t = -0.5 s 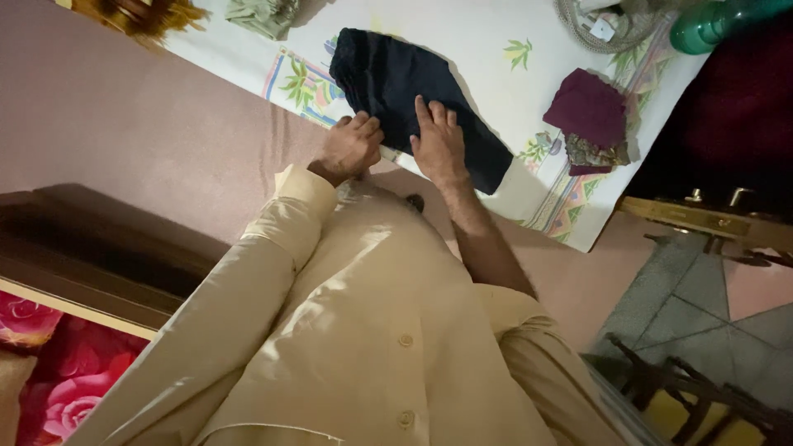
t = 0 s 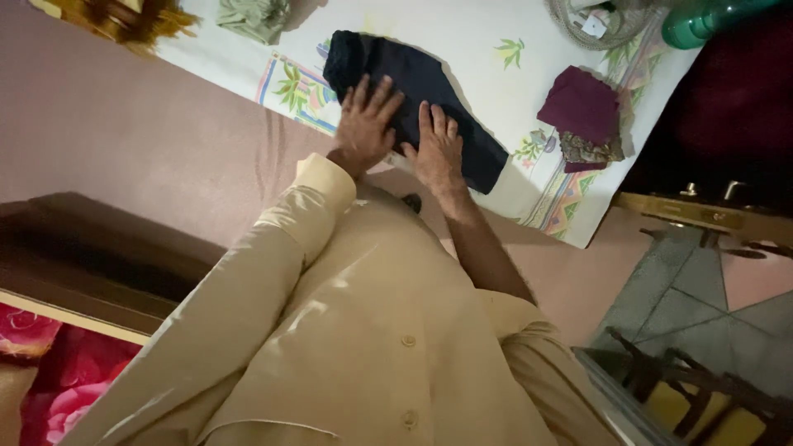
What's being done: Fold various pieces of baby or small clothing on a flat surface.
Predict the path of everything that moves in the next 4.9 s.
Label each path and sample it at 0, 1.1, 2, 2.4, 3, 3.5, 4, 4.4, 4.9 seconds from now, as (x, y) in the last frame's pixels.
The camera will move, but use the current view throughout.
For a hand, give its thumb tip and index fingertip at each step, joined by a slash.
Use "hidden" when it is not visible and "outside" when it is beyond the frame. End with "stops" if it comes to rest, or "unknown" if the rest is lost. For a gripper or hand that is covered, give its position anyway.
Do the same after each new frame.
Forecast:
dark navy small pants: (406, 99) (416, 138) (413, 145) (413, 134) (415, 138) (416, 147) (421, 158) (420, 160) (427, 159)
left hand: (392, 133)/(399, 94) (426, 152)/(442, 110) (399, 152)/(419, 123) (417, 183)/(439, 159) (394, 110)/(409, 79) (396, 100)/(405, 95) (396, 131)/(403, 124) (395, 152)/(400, 138) (408, 173)/(431, 144)
right hand: (405, 148)/(425, 103) (450, 201)/(481, 174) (459, 216)/(472, 201) (442, 193)/(443, 173) (437, 178)/(456, 147) (428, 136)/(457, 100) (439, 152)/(437, 144) (425, 169)/(429, 155) (408, 177)/(443, 146)

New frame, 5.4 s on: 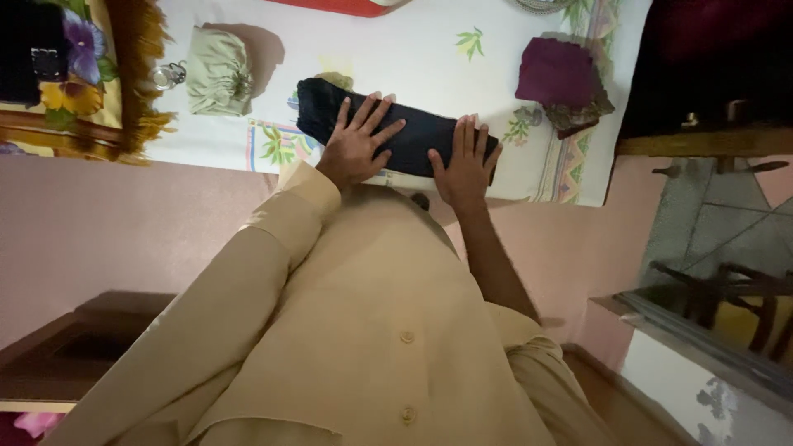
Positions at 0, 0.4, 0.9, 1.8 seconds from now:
left hand: (390, 154)/(404, 121) (415, 163)/(424, 121) (459, 175)/(467, 140) (456, 173)/(455, 136)
right hand: (430, 151)/(464, 119) (463, 150)/(483, 120) (480, 151)/(493, 133) (457, 147)/(478, 120)

